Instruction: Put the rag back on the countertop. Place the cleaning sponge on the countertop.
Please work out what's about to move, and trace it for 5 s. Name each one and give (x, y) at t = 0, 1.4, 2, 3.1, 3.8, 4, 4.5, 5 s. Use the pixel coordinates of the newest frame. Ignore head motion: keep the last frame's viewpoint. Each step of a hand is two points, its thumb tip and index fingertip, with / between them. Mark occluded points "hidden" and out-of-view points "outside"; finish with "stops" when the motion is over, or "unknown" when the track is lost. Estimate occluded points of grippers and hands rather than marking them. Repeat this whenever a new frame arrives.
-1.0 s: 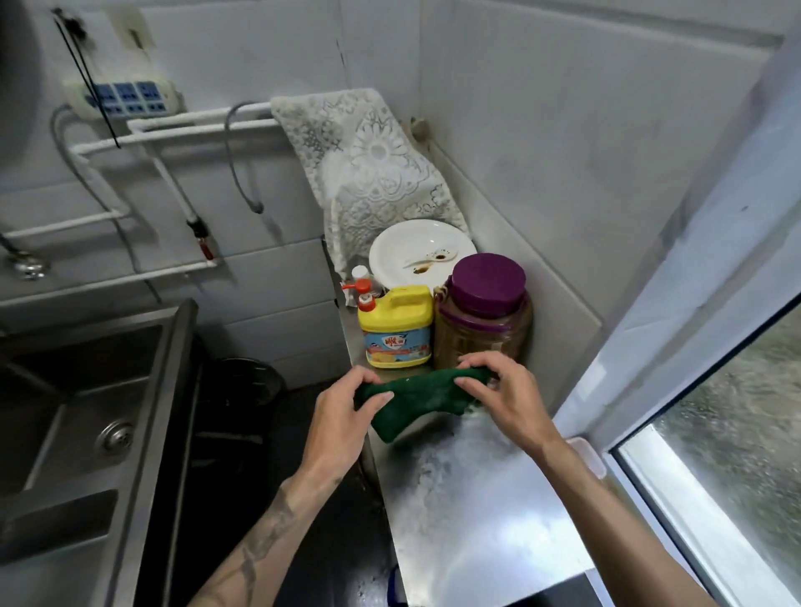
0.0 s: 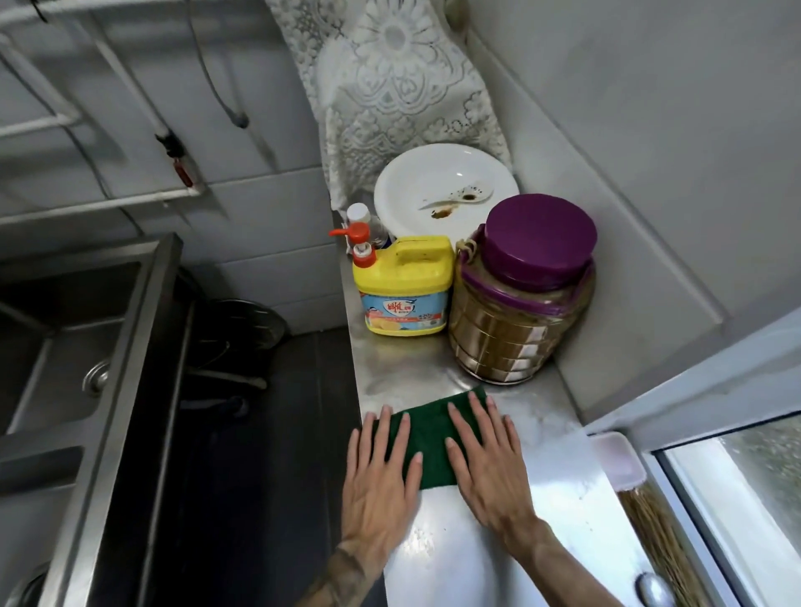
silver mesh cleaning sponge: hidden outside outside outside outside outside outside (409, 575)
dark steel wool scrubber: hidden outside outside hidden outside outside (170, 605) (483, 558)
left hand: (414, 451)/(403, 419) outside outside outside outside outside outside (407, 555)/(395, 526)
right hand: (456, 438)/(455, 405) outside outside outside outside outside outside/(172, 574) (509, 575)/(481, 521)

